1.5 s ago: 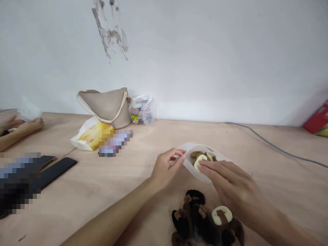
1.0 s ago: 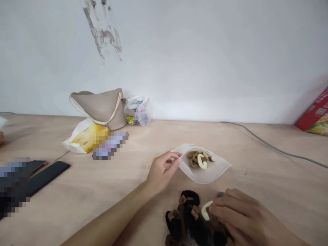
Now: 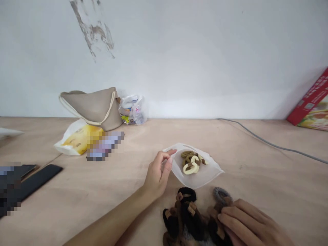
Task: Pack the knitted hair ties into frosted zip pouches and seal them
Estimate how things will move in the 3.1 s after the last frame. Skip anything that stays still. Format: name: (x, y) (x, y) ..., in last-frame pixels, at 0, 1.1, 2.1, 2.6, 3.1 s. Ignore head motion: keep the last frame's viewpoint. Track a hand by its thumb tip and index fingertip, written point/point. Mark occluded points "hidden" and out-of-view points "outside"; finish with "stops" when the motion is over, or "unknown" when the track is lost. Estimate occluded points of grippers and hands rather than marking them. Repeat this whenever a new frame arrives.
brown knitted hair tie: hidden hidden (234, 219) (206, 186) hidden
right hand: (230, 228)/(219, 221) (213, 223)/(196, 212) (242, 229)/(232, 218) (244, 225)/(215, 211) (204, 212)/(200, 219)

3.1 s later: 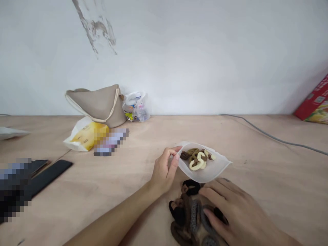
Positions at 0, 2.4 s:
brown knitted hair tie: (179, 234) (191, 168)
right hand: (210, 202)/(206, 208) (211, 202)/(194, 194)

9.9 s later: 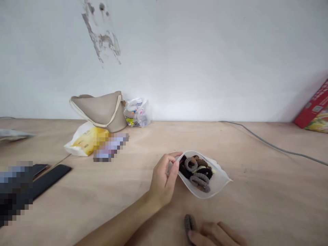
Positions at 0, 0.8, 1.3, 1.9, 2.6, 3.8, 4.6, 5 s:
frosted zip pouch: (203, 174) (202, 175) (198, 165) (200, 171) (184, 176) (198, 201) (204, 212) (200, 205)
grey knitted hair tie: hidden (199, 187) (201, 169) hidden hidden hidden hidden hidden
left hand: (177, 163)/(178, 169) (176, 163)/(178, 169) (171, 150)/(171, 155) (169, 155)/(169, 158) (164, 161)/(164, 164) (202, 225)/(196, 183) (187, 223)/(181, 182) outside/(202, 182)

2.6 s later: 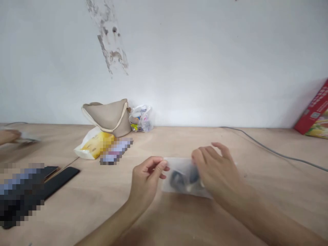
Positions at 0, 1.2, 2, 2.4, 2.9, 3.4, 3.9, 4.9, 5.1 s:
frosted zip pouch: (186, 177) (200, 203) (205, 212) (202, 207) (194, 195) (187, 188) (199, 188) (211, 195) (210, 198)
left hand: (167, 162)/(167, 165) (205, 227)/(198, 186) (189, 222)/(183, 183) outside/(204, 184) (202, 245)/(200, 187) (216, 219)/(216, 221) (160, 185)/(159, 183) (172, 194)/(175, 199) (173, 193)/(176, 195)
right hand: (202, 157)/(197, 163) (204, 228)/(206, 181) (218, 219)/(220, 180) (204, 238)/(201, 184) (233, 205)/(228, 191) (223, 204)/(221, 190) (226, 181)/(232, 191) (237, 212)/(234, 215) (236, 209)/(232, 211)

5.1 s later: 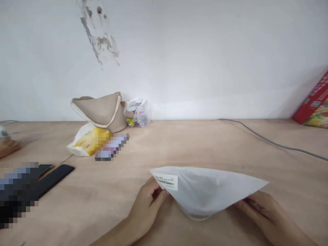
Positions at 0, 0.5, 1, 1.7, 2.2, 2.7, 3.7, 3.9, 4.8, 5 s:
frosted zip pouch: (207, 191) (196, 152) (185, 137) (196, 150) (198, 156) (192, 157) (191, 161) (193, 161) (195, 161) (196, 160)
olive knitted hair tie: hidden hidden (224, 189) (224, 189) (224, 189) (224, 189) (224, 189) (224, 192) (189, 152) (189, 152)
left hand: (168, 188)/(172, 190) (167, 161)/(167, 169) (169, 142)/(168, 146) (182, 151)/(184, 153) (178, 157)/(173, 163) (181, 163)/(177, 159) (174, 160)/(172, 164) (176, 162)/(175, 165) (174, 159)/(176, 162) (174, 158)/(175, 160)
right hand: (232, 200)/(228, 202) (225, 168)/(222, 173) unknown

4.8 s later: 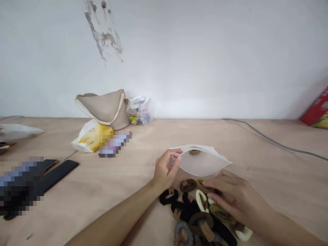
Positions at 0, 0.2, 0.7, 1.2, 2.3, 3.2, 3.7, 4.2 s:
olive knitted hair tie: (204, 186) (204, 185) (196, 156) (196, 156) (196, 156) hidden hidden hidden
olive knitted hair tie: hidden hidden (216, 193) (217, 177) (205, 156) hidden hidden hidden
olive knitted hair tie: (223, 215) (223, 215) (223, 215) (223, 215) (222, 209) (203, 159) stops
cream knitted hair tie: (244, 233) (244, 233) (244, 233) (244, 233) (244, 233) (244, 233) (237, 213) (232, 196)
right hand: (212, 194)/(203, 191) (209, 191)/(203, 193) (227, 190)/(218, 189) (236, 191)/(221, 187) (231, 205)/(228, 212) (234, 187)/(216, 183) unknown

